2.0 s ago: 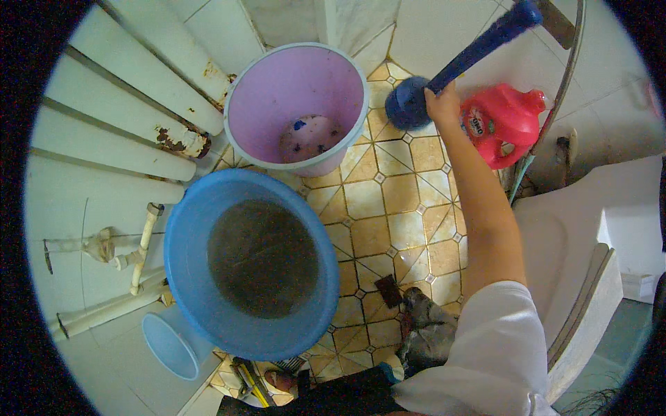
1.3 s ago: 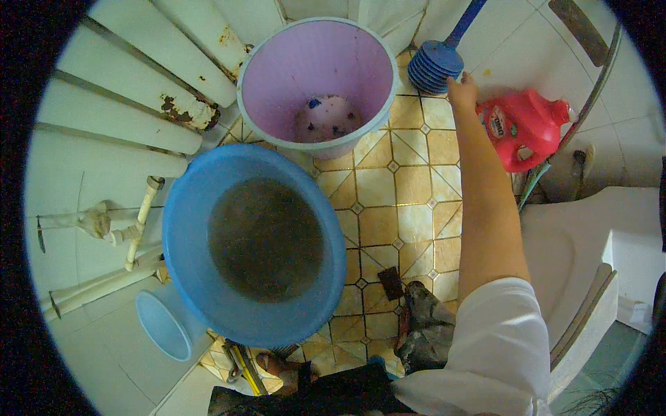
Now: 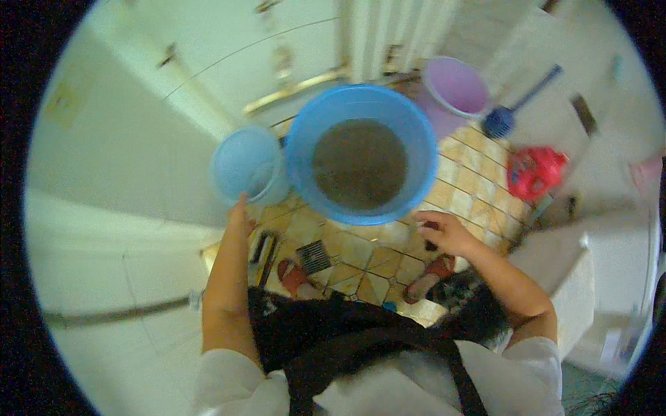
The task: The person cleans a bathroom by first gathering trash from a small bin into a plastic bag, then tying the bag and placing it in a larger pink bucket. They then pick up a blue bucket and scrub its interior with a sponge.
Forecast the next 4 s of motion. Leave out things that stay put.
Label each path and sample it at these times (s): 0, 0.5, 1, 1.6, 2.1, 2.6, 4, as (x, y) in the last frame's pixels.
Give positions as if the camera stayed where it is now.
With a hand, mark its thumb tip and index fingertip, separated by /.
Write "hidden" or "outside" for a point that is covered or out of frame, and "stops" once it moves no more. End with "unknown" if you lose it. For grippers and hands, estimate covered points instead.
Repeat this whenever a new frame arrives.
small light blue bucket: (251, 168) (242, 194) (245, 169) (283, 164) (342, 183) (370, 195) (370, 202)
stained toilet lid with seat: (570, 302) (561, 319) (556, 313) (556, 315) (559, 319) (562, 320) (624, 285)
left hand: (241, 200)/(242, 210) (254, 201)/(244, 206) (264, 201)/(249, 200) (270, 222)/(272, 210) (311, 244)/(306, 220) (331, 248)/(329, 226) (329, 244)/(325, 232)
right hand: (420, 232)/(415, 220) (519, 341)/(512, 343) (523, 365)/(504, 370) (521, 368)/(502, 373) (523, 370)/(504, 373) (523, 374)/(507, 379) (658, 239)/(663, 236)

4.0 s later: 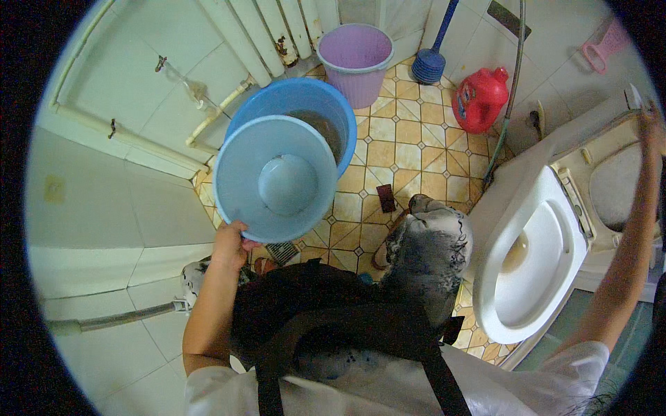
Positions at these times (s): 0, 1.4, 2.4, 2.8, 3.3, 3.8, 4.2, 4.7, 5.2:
small light blue bucket: (277, 180) (272, 159) (336, 199) (334, 200) (333, 202) (342, 201) (337, 201) stops
dark red scouring pad: (386, 198) (283, 93) (332, 196) (313, 200) (334, 211) (350, 167) (331, 171) (350, 168) (348, 179)
left hand: (244, 224)/(244, 217) (241, 202)/(243, 188) (288, 216)/(293, 194) (282, 214)/(286, 195) (282, 214)/(284, 196) (292, 213)/(295, 189) (289, 215)/(291, 189) stops
right hand: (642, 118)/(647, 113) (301, 101)/(300, 84) (333, 204)/(335, 200) (311, 197)/(314, 192) (337, 220)/(340, 216) (349, 176)/(351, 169) (330, 180)/(326, 172) (345, 177)/(352, 170) (343, 187)/(346, 185)

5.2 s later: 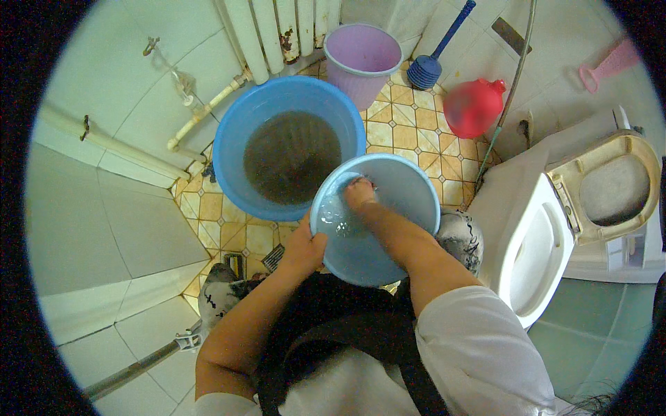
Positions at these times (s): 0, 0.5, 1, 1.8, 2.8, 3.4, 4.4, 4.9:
small light blue bucket: (374, 218) (377, 217) (380, 217) (374, 220) (374, 218) (328, 176) (269, 160) (281, 170)
dark red scouring pad: (358, 185) (326, 206) (350, 194) (359, 220) (359, 250) (369, 210) (317, 185) (330, 194)
left hand: (321, 236)/(318, 205) (323, 234)/(322, 208) (327, 235)/(325, 207) (323, 236)/(322, 210) (318, 226)/(318, 208) (274, 204)/(271, 183) (240, 216)/(221, 189) (259, 228)/(244, 199)
right hand: (352, 194)/(355, 191) (320, 206)/(319, 200) (348, 203)/(347, 194) (359, 233)/(363, 222) (352, 255)/(353, 252) (373, 222)/(368, 213) (329, 193)/(319, 186) (337, 207)/(332, 192)

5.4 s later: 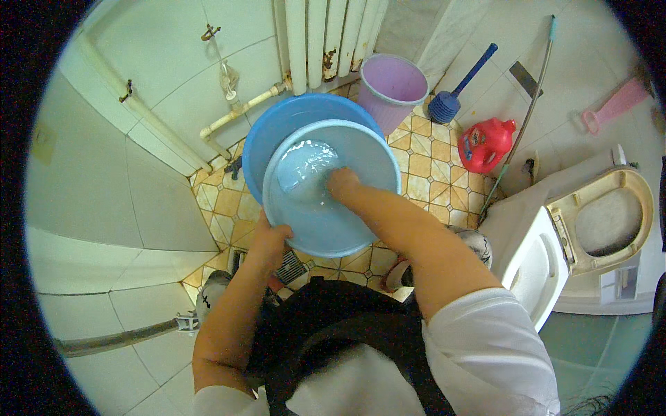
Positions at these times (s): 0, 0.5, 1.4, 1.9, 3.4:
small light blue bucket: (330, 187) (351, 198) (362, 207) (318, 175) (360, 214)
dark red scouring pad: (334, 186) (305, 187) (320, 211) (345, 214) (336, 224)
left hand: (291, 234)/(282, 203) (302, 243)/(295, 208) (311, 238)/(306, 197) (278, 210)/(269, 180) (313, 244)/(307, 202)
right hand: (334, 189)/(336, 183) (299, 175)/(298, 173) (320, 217)/(316, 214) (353, 226)/(345, 220) (336, 223)/(335, 219)

